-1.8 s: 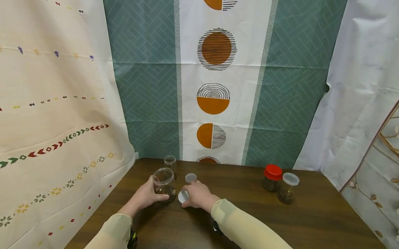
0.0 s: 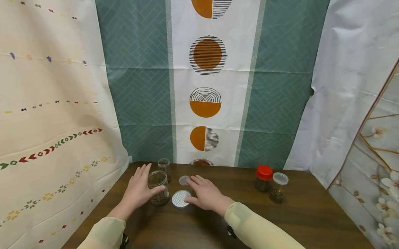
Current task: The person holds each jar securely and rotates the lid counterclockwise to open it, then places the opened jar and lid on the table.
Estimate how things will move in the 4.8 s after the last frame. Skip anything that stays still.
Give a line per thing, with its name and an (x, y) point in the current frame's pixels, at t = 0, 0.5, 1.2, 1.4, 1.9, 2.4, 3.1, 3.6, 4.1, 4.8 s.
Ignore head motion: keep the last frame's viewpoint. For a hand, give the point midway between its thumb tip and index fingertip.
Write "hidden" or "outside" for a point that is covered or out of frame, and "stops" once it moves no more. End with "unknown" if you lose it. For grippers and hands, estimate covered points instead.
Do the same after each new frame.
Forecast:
left hand: (155, 176) (167, 175) (189, 181) (194, 184) (202, 188) unknown
right hand: (184, 190) (200, 191) (222, 193) (227, 194) (237, 195) (247, 196) (257, 190) (259, 184) (257, 184) (256, 180)

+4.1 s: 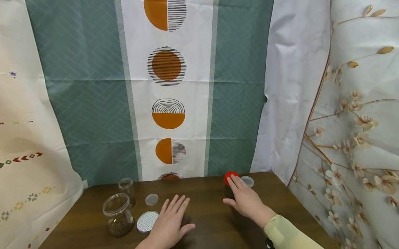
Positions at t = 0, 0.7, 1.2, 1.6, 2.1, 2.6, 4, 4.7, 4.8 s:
jar with red lid: (231, 183) (231, 183) (228, 181) (220, 185) (215, 188) (209, 192) (201, 202) (196, 211) (196, 211)
right hand: (225, 191) (224, 187) (222, 187) (216, 192) (212, 196) (206, 199) (200, 205) (195, 215) (196, 215)

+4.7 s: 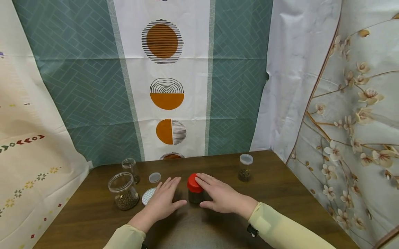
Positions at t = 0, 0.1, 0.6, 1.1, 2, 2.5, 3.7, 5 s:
left hand: (182, 190) (183, 190) (189, 191) (195, 193) (191, 197) (189, 200) stops

